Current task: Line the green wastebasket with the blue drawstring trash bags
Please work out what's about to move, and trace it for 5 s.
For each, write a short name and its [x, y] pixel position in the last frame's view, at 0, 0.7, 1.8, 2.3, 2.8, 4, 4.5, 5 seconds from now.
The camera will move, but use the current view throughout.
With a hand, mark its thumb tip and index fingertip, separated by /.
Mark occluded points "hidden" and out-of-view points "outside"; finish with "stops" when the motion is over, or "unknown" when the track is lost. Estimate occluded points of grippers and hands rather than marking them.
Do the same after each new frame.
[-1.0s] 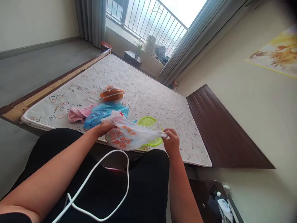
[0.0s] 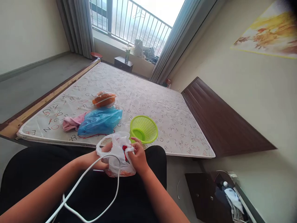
white plastic bag with orange print: [118, 155] [112, 158] [128, 153] [125, 142] [128, 155] [125, 160] [124, 149] [133, 169]
left hand: [109, 167]/[120, 145] [114, 161]/[115, 153] [131, 146]/[128, 146] [126, 129]/[125, 135] [128, 151]/[127, 138] [126, 160]/[124, 156] unknown
right hand: [128, 150]/[130, 150] [122, 161]/[122, 158] [129, 148]/[130, 140] [127, 160]/[134, 141] [127, 142]/[127, 142] [125, 142]/[121, 150] [126, 151]/[126, 145] [122, 153]/[123, 151]

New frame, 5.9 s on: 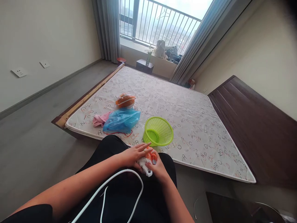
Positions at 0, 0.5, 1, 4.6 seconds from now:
white plastic bag with orange print: [147, 160] [157, 174] [149, 174] hidden
blue drawstring trash bag: [122, 121] [123, 120] [127, 119] [165, 136]
left hand: [141, 169]/[151, 150] [117, 130]/[116, 125] [118, 123]/[120, 123] [154, 128]/[153, 129]
right hand: [146, 164]/[150, 149] [163, 175]/[162, 162] [149, 176]/[150, 160] unknown

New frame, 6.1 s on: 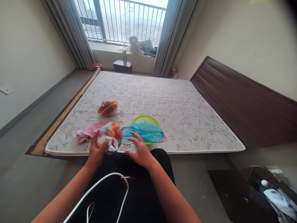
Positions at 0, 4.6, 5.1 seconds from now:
white plastic bag with orange print: [110, 136] [130, 122] [140, 144]
blue drawstring trash bag: [143, 133] [150, 136] [136, 139]
green plastic wastebasket: [145, 127] [150, 136] [136, 141]
left hand: [109, 140]/[100, 130] [127, 120]/[125, 121] [135, 147]/[138, 141]
right hand: [126, 149]/[128, 138] [157, 147]/[159, 141] [147, 148]/[146, 142]

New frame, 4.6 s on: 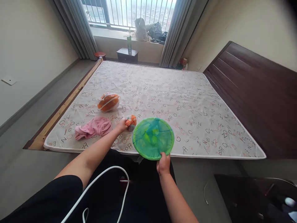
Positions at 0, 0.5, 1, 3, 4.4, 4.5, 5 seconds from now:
white plastic bag with orange print: [131, 121] [141, 148] [136, 149] [135, 145] [135, 145] [135, 145] [142, 143]
blue drawstring trash bag: [153, 138] [137, 141] [131, 143] [135, 139] [137, 142] [137, 142] [140, 146]
green plastic wastebasket: [153, 139] [137, 143] [131, 145] [135, 140] [136, 142] [137, 142] [143, 146]
left hand: [128, 119]/[125, 119] [135, 151]/[140, 144] [132, 152]/[136, 145] [115, 145]/[116, 144] [121, 144]/[120, 142] [121, 144]/[120, 143] [119, 144]/[121, 144]
right hand: [161, 153]/[164, 145] [149, 153]/[149, 145] [144, 152]/[145, 145] unknown

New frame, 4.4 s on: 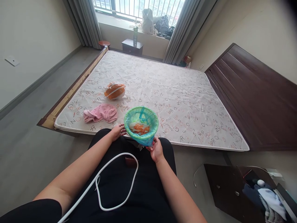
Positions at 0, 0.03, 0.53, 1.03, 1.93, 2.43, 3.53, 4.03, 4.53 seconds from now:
white plastic bag with orange print: [140, 128] [140, 128] [146, 127] [140, 130] [142, 125] [144, 125] [140, 128] [137, 128] hidden
blue drawstring trash bag: [142, 126] [142, 126] [144, 129] [141, 133] [142, 125] [145, 125] [139, 131] [131, 130] hidden
green plastic wastebasket: [141, 126] [142, 126] [147, 129] [144, 134] [144, 125] [147, 126] [139, 132] [133, 133] hidden
left hand: [128, 126]/[126, 126] [128, 126]/[127, 126] [127, 125]/[128, 126] [127, 122]/[125, 124] [125, 116]/[123, 118] [127, 117]/[126, 116] [137, 117]/[138, 118] [151, 139]/[148, 143] unknown
right hand: [155, 136]/[152, 138] [155, 136]/[152, 138] [156, 138]/[158, 138] unknown

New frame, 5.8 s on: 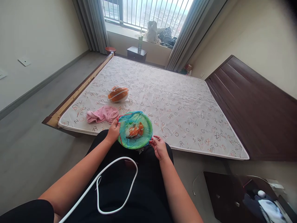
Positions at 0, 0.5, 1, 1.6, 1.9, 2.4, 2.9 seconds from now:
white plastic bag with orange print: [135, 131] [136, 130] [138, 133] [143, 133] [145, 132] hidden hidden
blue drawstring trash bag: [135, 129] [134, 128] [137, 130] [143, 130] [145, 127] [144, 129] [147, 131]
left hand: [121, 122]/[122, 117] [120, 121]/[121, 117] [122, 124]/[123, 119] [131, 126]/[132, 120] [125, 115]/[126, 112] [123, 92]/[126, 90] [154, 97]/[154, 100]
right hand: [152, 137]/[155, 136] [155, 135]/[157, 134] [151, 136]/[154, 132] [136, 137]/[136, 130] [166, 126]/[168, 123] [174, 113]/[174, 110] [160, 106]/[156, 98]

